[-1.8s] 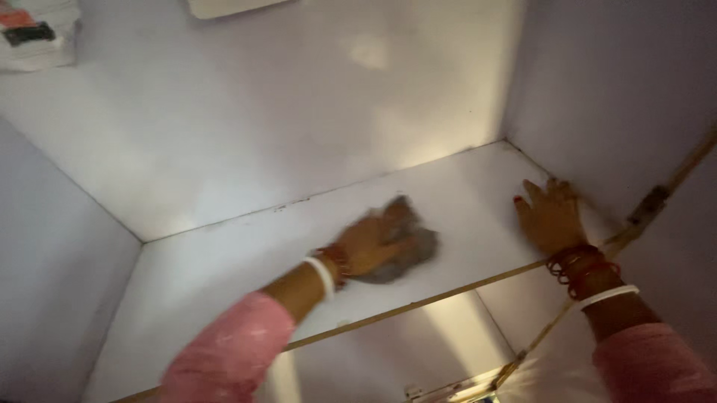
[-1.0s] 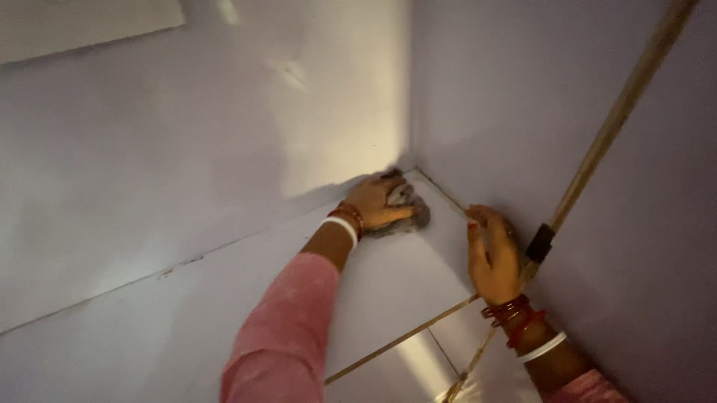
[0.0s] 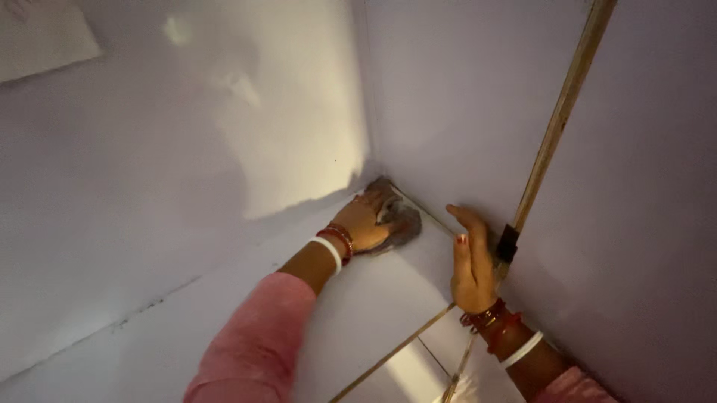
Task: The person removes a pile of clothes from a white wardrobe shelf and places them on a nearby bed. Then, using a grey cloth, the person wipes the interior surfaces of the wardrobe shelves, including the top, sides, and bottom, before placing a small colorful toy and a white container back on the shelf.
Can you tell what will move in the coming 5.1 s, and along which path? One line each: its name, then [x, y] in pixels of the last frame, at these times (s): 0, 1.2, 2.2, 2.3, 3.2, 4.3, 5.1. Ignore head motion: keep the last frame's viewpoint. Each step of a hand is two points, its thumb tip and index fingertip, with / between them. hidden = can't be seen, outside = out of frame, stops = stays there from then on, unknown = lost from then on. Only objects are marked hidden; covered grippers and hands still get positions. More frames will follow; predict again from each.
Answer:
grey cloth: [388, 217] [343, 298] outside outside outside outside outside
left hand: [402, 227]/[398, 194] [370, 293]/[346, 258] outside/[218, 391] [271, 396]/[240, 378] outside outside outside
right hand: [461, 235]/[454, 210] [437, 248]/[433, 226] [396, 320]/[410, 314] [375, 332]/[388, 321] outside/[255, 389] outside outside

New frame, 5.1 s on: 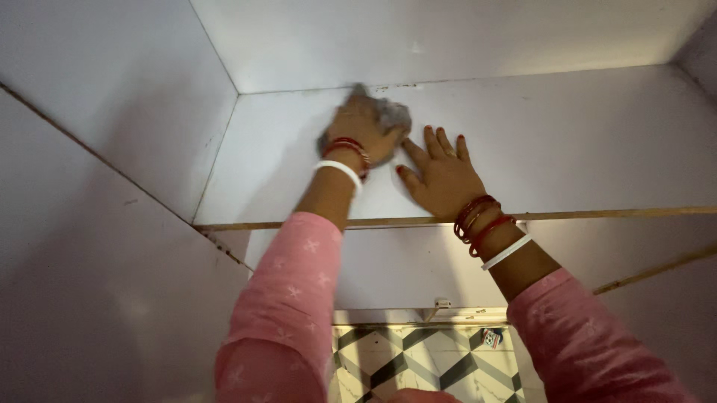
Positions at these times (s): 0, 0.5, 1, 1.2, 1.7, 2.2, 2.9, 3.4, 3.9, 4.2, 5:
grey cloth: [369, 124] [317, 134] [469, 147] [471, 175] [400, 157] [479, 193] [509, 142] [479, 126] [559, 151] [555, 127] [607, 156]
left hand: [400, 126]/[372, 102] [359, 131]/[314, 105] [506, 158]/[482, 118] [509, 189]/[486, 146] [439, 165]/[407, 131] [506, 207]/[494, 174] [551, 150]/[525, 121] [513, 126]/[489, 92] [586, 165]/[592, 128] [583, 145]/[583, 107] [617, 176]/[634, 152]
right hand: [401, 171]/[408, 138] [510, 160]/[521, 128] [519, 166]/[532, 138] [525, 171]/[536, 140] [544, 173]/[560, 143] [569, 173]/[579, 149] [591, 173]/[610, 151] [598, 171]/[618, 150] [606, 176]/[622, 151] [611, 165]/[631, 150] [674, 154]/[694, 139]

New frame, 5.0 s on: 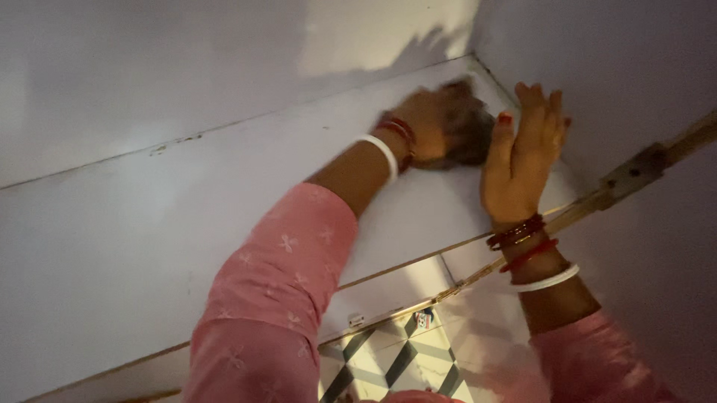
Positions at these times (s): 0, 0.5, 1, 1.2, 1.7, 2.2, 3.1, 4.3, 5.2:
grey cloth: [454, 127] [475, 107] [437, 167] [398, 144] [421, 158] [296, 185] [157, 269] outside outside
left hand: [470, 148]/[478, 111] [505, 123]/[500, 85] [455, 188]/[457, 139] [430, 164]/[404, 107] [464, 174]/[448, 121] [336, 183]/[318, 131] [206, 253]/[174, 218] outside outside
right hand: [503, 120]/[520, 90] [509, 115]/[531, 82] [510, 126]/[509, 99] [504, 123]/[499, 91] [485, 122]/[481, 92] [425, 155]/[443, 123] [272, 246]/[276, 194] [102, 312]/[116, 238] [20, 317]/[7, 250]

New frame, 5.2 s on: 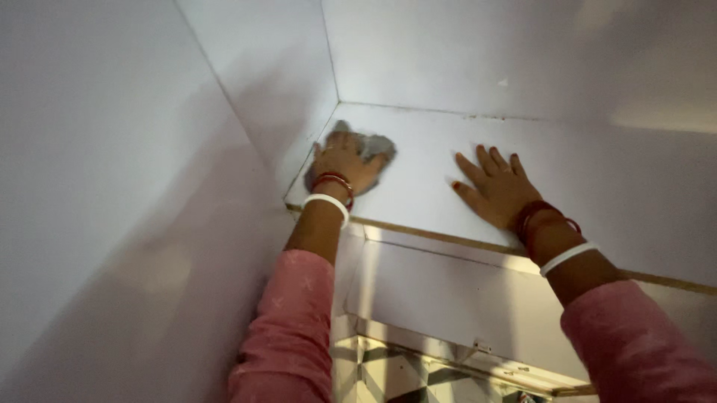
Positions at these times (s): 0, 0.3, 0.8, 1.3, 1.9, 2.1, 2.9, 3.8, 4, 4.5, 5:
grey cloth: [352, 154] [360, 137] [376, 165] [326, 129] [380, 113] [420, 124] [417, 126] [528, 153] [471, 148] [440, 145] [649, 225]
left hand: [383, 158]/[352, 136] [394, 137]/[361, 116] [410, 165]/[381, 131] [353, 121]/[318, 111] [407, 107]/[378, 93] [447, 125]/[419, 105] [443, 125]/[424, 105] [556, 157]/[548, 136] [495, 147]/[483, 128] [470, 148]/[441, 127] [714, 244]/[688, 205]
right hand: [456, 186]/[460, 154] [451, 184]/[458, 151] [432, 183]/[437, 149] [440, 182]/[438, 147] [453, 179]/[449, 146] [457, 182]/[460, 146] [597, 175]/[596, 151] [601, 194]/[602, 166] [601, 196]/[603, 168] [663, 244]/[672, 211] [711, 249]/outside

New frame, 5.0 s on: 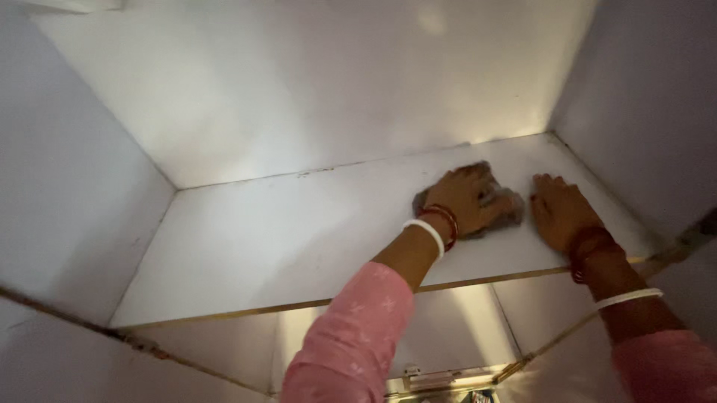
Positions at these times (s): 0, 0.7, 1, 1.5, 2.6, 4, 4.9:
grey cloth: [475, 201] [447, 175] [528, 156] [589, 163] [550, 222] [337, 349] [203, 330]
left hand: [517, 202]/[495, 173] [476, 182]/[468, 155] [566, 163]/[557, 137] [631, 184]/[619, 151] [570, 248]/[579, 204] [309, 325]/[331, 308] [192, 310]/[190, 300]
right hand: [535, 198]/[536, 177] [597, 192]/[599, 176] [626, 183]/[632, 166] [657, 177]/[666, 163] [627, 195]/[602, 187] [375, 315]/[368, 287] [298, 309]/[293, 284]

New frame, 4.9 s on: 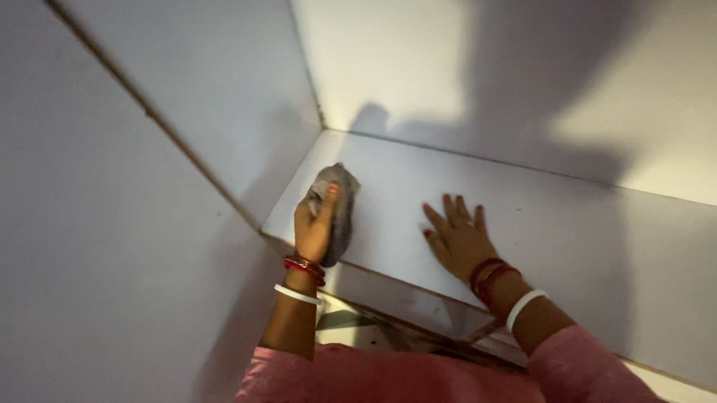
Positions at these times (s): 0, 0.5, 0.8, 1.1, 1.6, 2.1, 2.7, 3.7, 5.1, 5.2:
grey cloth: [335, 210] [354, 206] [307, 198] [320, 161] [366, 163] [390, 134] [359, 166] [467, 206] [655, 211] [683, 220]
left hand: [336, 185]/[327, 173] [376, 211]/[354, 176] [325, 194]/[292, 175] [344, 157]/[310, 133] [381, 151]/[369, 137] [411, 122]/[372, 107] [383, 160]/[356, 138] [501, 210]/[468, 173] [692, 232]/[686, 200] outside/[715, 214]
right hand: [428, 232]/[429, 203] [405, 205]/[405, 177] [402, 200]/[404, 174] [400, 198]/[405, 169] [425, 189]/[438, 160] [432, 186]/[447, 159] [476, 217]/[475, 184] [641, 279]/[664, 255] outside outside

